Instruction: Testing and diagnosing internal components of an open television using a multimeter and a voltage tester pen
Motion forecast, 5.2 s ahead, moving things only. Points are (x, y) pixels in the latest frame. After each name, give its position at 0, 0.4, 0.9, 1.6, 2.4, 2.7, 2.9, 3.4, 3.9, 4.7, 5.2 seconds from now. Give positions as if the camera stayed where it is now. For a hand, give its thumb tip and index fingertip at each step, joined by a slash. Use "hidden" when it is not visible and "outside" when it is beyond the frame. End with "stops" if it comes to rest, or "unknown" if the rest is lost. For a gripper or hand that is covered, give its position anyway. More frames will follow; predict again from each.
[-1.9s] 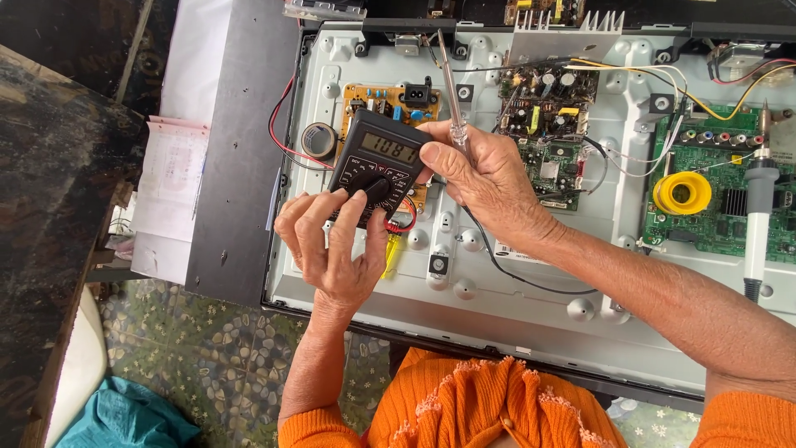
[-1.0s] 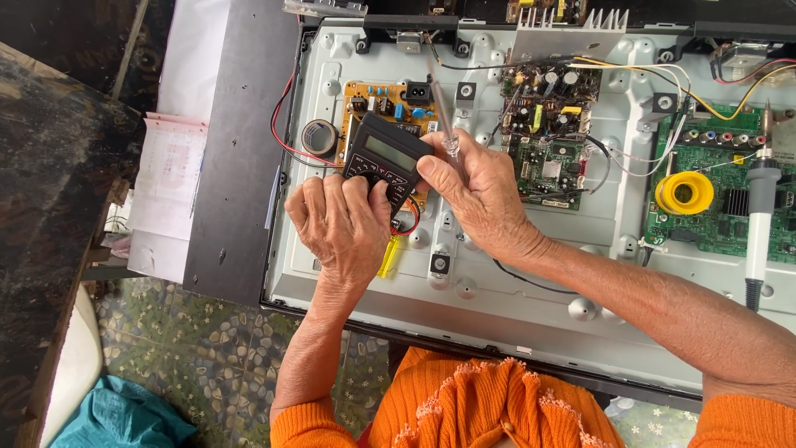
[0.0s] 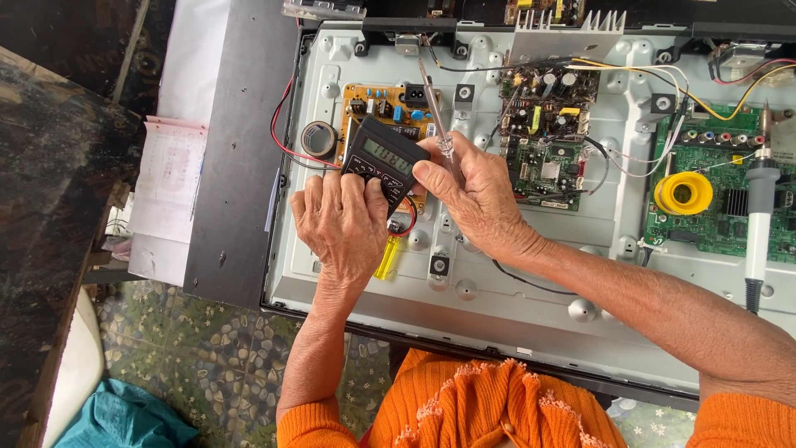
black digital multimeter: (377, 171) (381, 167) (378, 166) (375, 166) (375, 159) (375, 161) (374, 163) (375, 163) (371, 165) (207, 161) (242, 176)
clear voltage tester pen: (440, 128) (444, 126) (441, 125) (441, 128) (455, 116) (455, 117) (455, 117) (456, 118) (452, 118) (484, 93) (457, 90)
left hand: (374, 179)/(361, 199) (373, 175)/(361, 197) (372, 176)/(361, 196) (364, 171)/(355, 194) (401, 188)/(342, 158) (398, 189)/(352, 176) (389, 184)/(360, 191) (413, 187)/(362, 181) (406, 185)/(351, 176) (220, 162)/(187, 161) (260, 188)/(224, 170)
right hand: (416, 165)/(412, 156) (421, 161)/(415, 152) (421, 160)/(414, 152) (416, 165)/(410, 157) (427, 152)/(416, 144) (427, 152)/(417, 144) (426, 152)/(416, 145) (430, 154)/(420, 146) (425, 155)/(415, 148) (445, 149)/(435, 127) (461, 117)/(428, 123)

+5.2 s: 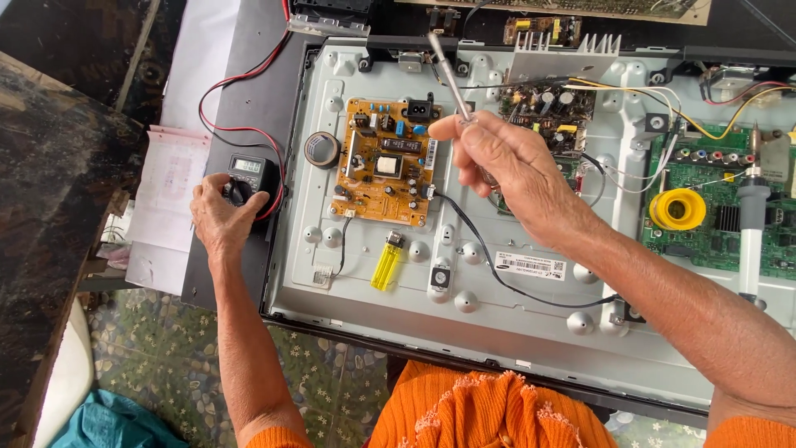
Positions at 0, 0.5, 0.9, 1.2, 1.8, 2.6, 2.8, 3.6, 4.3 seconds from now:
clear voltage tester pen: (463, 107) (453, 133) (416, 180) (377, 176) (337, 193) (333, 196) (325, 205) (291, 175) (289, 186)
left hand: (263, 197)/(227, 180) (302, 165)/(306, 164) (332, 208)/(332, 202) (340, 212)/(333, 208) (336, 215)/(331, 211) (331, 215)/(329, 211) (329, 216)/(328, 216) (317, 194)/(317, 208) (312, 197)/(309, 196)
right hand: (468, 134)/(434, 138) (475, 142)/(471, 123) (416, 207)/(384, 173) (362, 178)/(370, 177) (322, 206)/(332, 191) (322, 207)/(328, 194) (312, 213)/(325, 199) (289, 186)/(303, 172) (282, 200)/(265, 172)

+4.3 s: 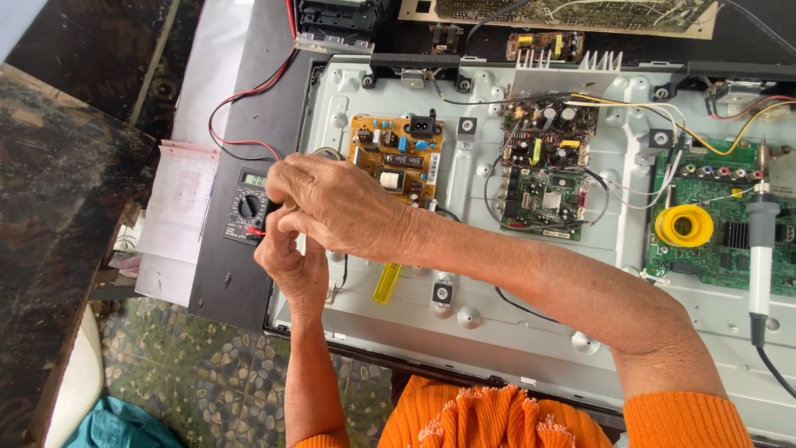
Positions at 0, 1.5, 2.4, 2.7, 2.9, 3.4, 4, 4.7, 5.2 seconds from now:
clear voltage tester pen: (290, 205) hidden (280, 221) (279, 215) (279, 212) (278, 202) (353, 207) (480, 216) (680, 219)
left hand: (314, 215)/(311, 214) (313, 220)/(313, 228) (319, 219)/(303, 227) (313, 225)/(306, 237) (324, 236)/(315, 246) (329, 234)/(327, 237) (329, 235)/(326, 234) (341, 221)/(327, 233) (488, 262)/(478, 258)
right hand: (283, 219)/(267, 193) (282, 231)/(278, 216) (281, 233)/(259, 206) (257, 235)/(249, 230) (279, 221)/(250, 223) (279, 211)/(264, 204) (277, 209)/(289, 190) (514, 195)/(497, 217) (710, 237)/(736, 209)

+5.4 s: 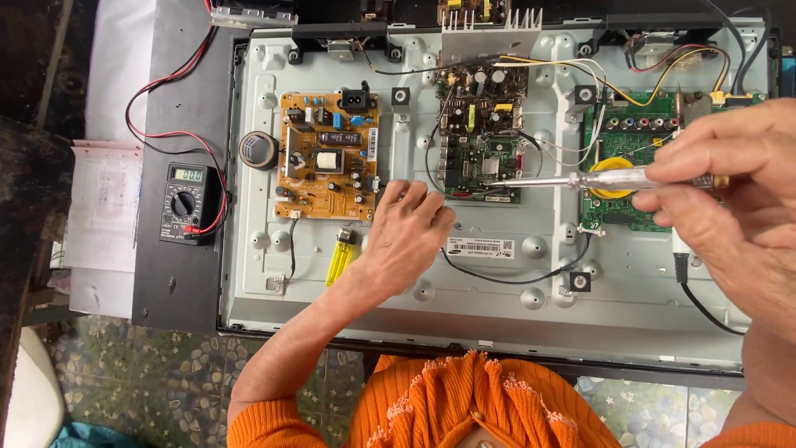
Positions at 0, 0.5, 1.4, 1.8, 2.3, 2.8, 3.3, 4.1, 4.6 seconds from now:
clear voltage tester pen: (603, 180) (631, 197) (574, 194) (422, 178) (364, 203) (350, 208) (334, 202) (336, 207) (337, 210)
left hand: (434, 221)/(439, 211) (451, 219)/(454, 217) (420, 241)/(413, 241) (317, 225)/(334, 216) (369, 216)/(360, 210) (360, 217)/(359, 215) (350, 216)/(355, 220) (346, 222)/(354, 213) (349, 219)/(335, 202)
right hand: (665, 183)/(666, 168) (699, 206)/(693, 195) (609, 202)/(632, 163) (427, 175)/(421, 166) (362, 207)/(344, 203) (349, 213)/(331, 213) (335, 208)/(315, 203) (320, 231)/(304, 207) (337, 222)/(310, 201)

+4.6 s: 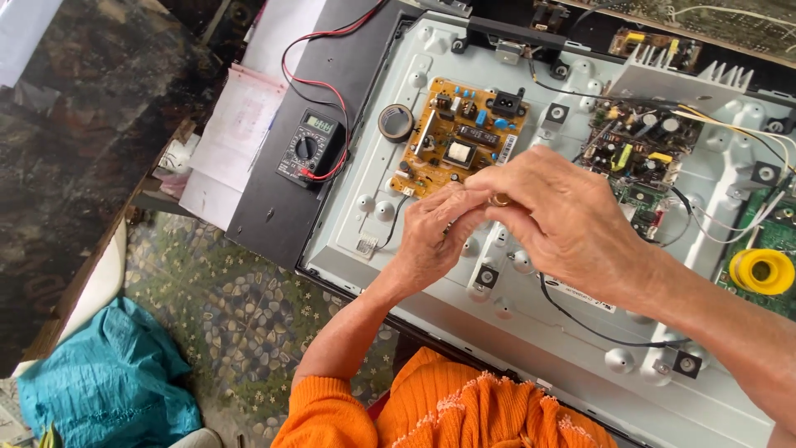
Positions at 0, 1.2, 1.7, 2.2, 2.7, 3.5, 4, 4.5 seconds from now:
left hand: (488, 212)/(487, 192) (482, 204)/(465, 202) (480, 207)/(480, 190) (470, 207)/(473, 188) (479, 202)/(469, 183) (480, 203)/(474, 182) (479, 212)/(466, 211) (474, 215)/(477, 216)
right hand: (486, 211)/(478, 183) (476, 196)/(490, 198) (482, 194)/(472, 188) (469, 210)/(471, 172) (466, 196)/(491, 184) (471, 196)/(487, 191) (482, 193)/(477, 175) (502, 187)/(474, 178)

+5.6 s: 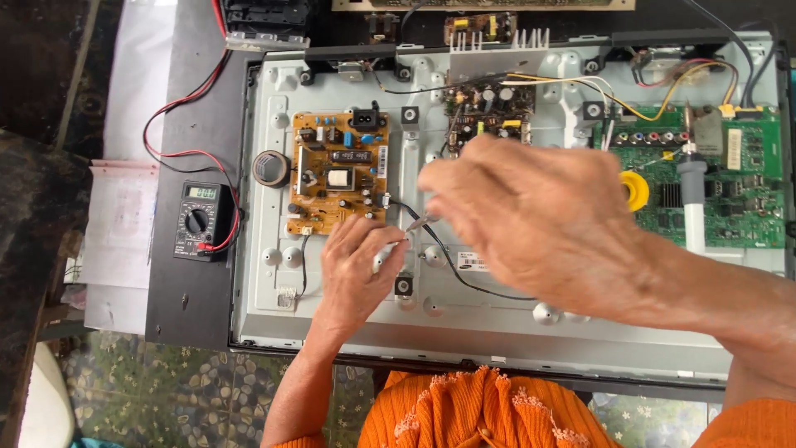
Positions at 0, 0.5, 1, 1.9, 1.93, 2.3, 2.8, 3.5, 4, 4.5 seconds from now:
clear voltage tester pen: (429, 218) (545, 193) (564, 183) (388, 67) (387, 66) (370, 70) (372, 75) (356, 85) (368, 64) (351, 64)
left hand: (406, 235)/(399, 237) (437, 229)/(443, 247) (462, 248)/(461, 256) (379, 124)/(386, 101) (381, 122)/(385, 102) (383, 100)/(383, 98) (382, 102)/(386, 96) (374, 114)/(376, 92) (380, 86)/(363, 96) (350, 78)/(374, 73)
right hand: (430, 197)/(436, 189) (568, 159)/(563, 152) (588, 155)/(582, 134) (377, 75)/(373, 61) (374, 75)/(371, 61) (363, 75)/(361, 65) (364, 78)/(363, 69) (345, 92)/(341, 86) (342, 71)/(350, 56) (354, 63)/(345, 70)

